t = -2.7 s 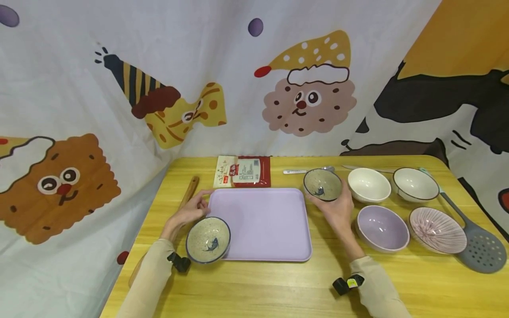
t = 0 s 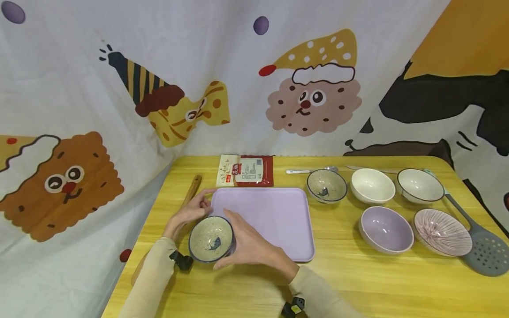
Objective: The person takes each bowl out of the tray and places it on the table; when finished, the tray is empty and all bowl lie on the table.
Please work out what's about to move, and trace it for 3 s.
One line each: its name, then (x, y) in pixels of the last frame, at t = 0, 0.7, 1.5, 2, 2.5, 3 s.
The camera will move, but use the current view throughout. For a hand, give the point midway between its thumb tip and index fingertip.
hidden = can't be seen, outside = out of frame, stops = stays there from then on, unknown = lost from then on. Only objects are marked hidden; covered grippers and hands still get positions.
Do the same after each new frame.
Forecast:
beige bowl with blue rim and fish motif: (212, 239) (211, 239) (235, 235) (265, 229) (294, 225) (320, 224)
right hand: (219, 238) (214, 240) (239, 236) (270, 231) (299, 228) (326, 227)

